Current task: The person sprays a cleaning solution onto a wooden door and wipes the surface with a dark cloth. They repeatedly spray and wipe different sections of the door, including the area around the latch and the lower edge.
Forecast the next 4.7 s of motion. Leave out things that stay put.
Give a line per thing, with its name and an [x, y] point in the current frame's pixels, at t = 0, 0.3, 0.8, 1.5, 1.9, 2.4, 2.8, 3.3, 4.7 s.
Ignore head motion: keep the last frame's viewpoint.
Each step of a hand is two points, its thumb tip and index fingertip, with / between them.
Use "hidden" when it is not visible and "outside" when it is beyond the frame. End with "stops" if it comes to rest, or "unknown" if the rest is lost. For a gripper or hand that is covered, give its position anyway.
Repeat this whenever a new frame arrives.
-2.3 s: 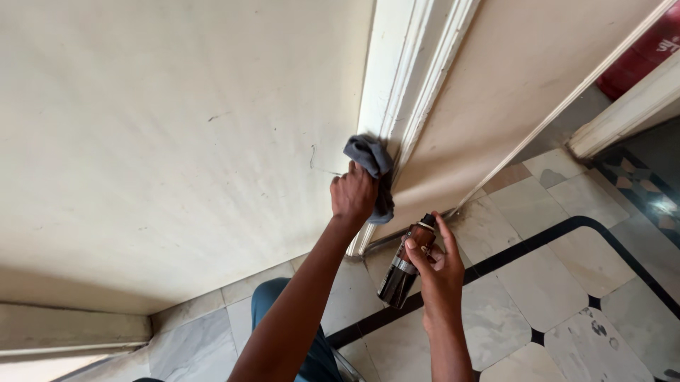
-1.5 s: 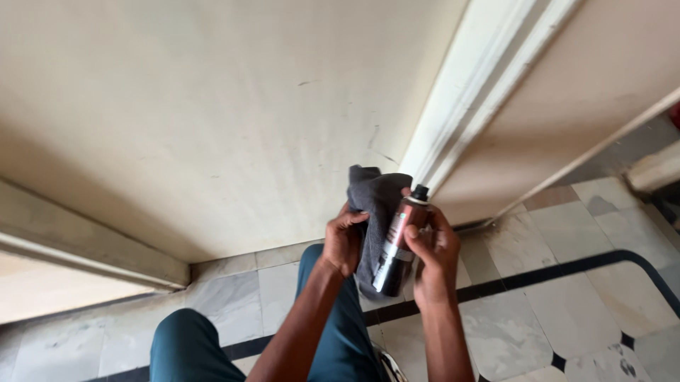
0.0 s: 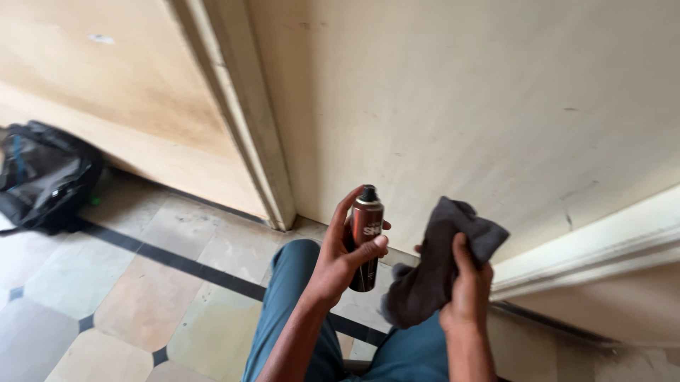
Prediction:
brown spray can: [365, 240] [320, 229] [266, 139] [212, 94] [209, 104] [199, 110] [198, 107] [202, 111] [213, 128]
dark grey cloth: [444, 258] [408, 231] [408, 103] [406, 30] [360, 41] [239, 38] outside [227, 38] [267, 160]
left hand: [384, 239]/[367, 196] [334, 219]/[309, 181] [272, 122]/[239, 87] [224, 84]/[190, 53] [220, 99]/[184, 71] [213, 102]/[175, 80] [213, 104]/[175, 79] [218, 108]/[181, 81] [224, 129]/[196, 104]
right hand: [458, 235]/[443, 228] [419, 202]/[411, 198] [414, 109]/[412, 72] [366, 31]/[343, 13] [317, 54]/[282, 22] [229, 55]/[210, 6] outside [223, 42]/[188, 6] [260, 140]/[268, 132]

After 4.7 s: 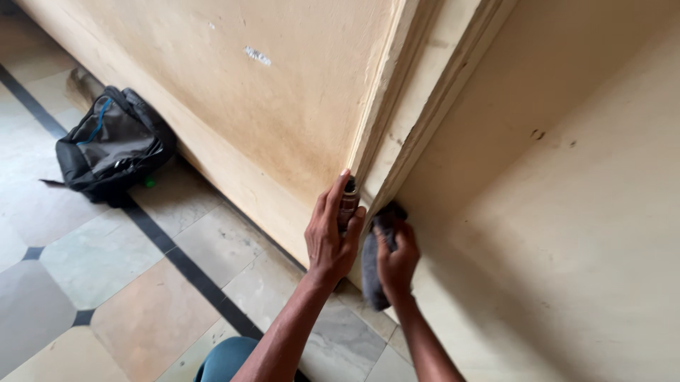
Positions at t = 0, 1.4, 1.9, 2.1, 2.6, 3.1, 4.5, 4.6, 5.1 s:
brown spray can: [348, 206] [340, 213] [333, 223] [333, 221] [339, 214] [337, 215] [362, 228] stops
dark grey cloth: [378, 249] [388, 230] [370, 245] [394, 222] [369, 245] [369, 239] [379, 253] [379, 256] [365, 272]
left hand: [359, 210]/[342, 172] [360, 213]/[342, 176] [347, 206]/[328, 175] [350, 209]/[332, 176] [352, 219]/[339, 183] [351, 220]/[339, 187] [375, 244]/[372, 207] [376, 243]/[373, 207] [378, 244]/[378, 207]
right hand: [380, 223]/[390, 215] [387, 222]/[400, 202] [369, 241]/[375, 222] [403, 207]/[419, 197] [360, 241]/[393, 212] [364, 257]/[355, 239] [370, 251]/[390, 234] [370, 253]/[391, 234] [363, 257]/[370, 244]

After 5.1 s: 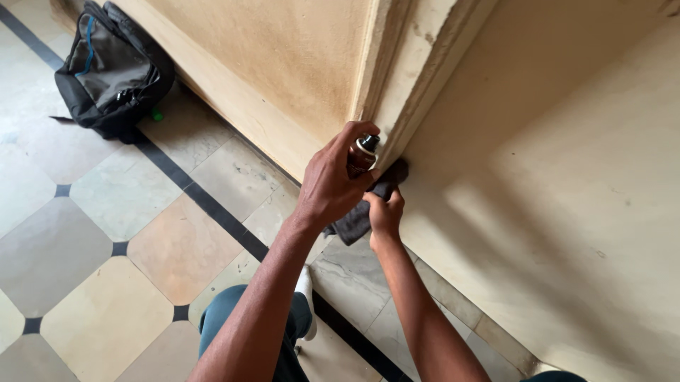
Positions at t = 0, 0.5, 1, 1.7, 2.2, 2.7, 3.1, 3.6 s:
brown spray can: [361, 157] [358, 157] [352, 149] [357, 164] [356, 160] [348, 158] [356, 146] [399, 148]
dark grey cloth: [367, 207] [358, 220] [370, 195] [369, 204] [357, 210] [346, 217] [410, 154] [596, 74]
left hand: [376, 174]/[375, 131] [370, 172]/[370, 129] [363, 167]/[363, 121] [363, 179]/[372, 141] [359, 171]/[369, 141] [357, 172]/[359, 138] [374, 158]/[366, 123] [415, 160]/[410, 126]
right hand: [365, 192]/[372, 179] [364, 199]/[361, 194] [380, 180]/[370, 174] [348, 196]/[351, 185] [367, 195]/[379, 181] [356, 203]/[361, 194] [416, 143]/[429, 123] [538, 117]/[542, 79]

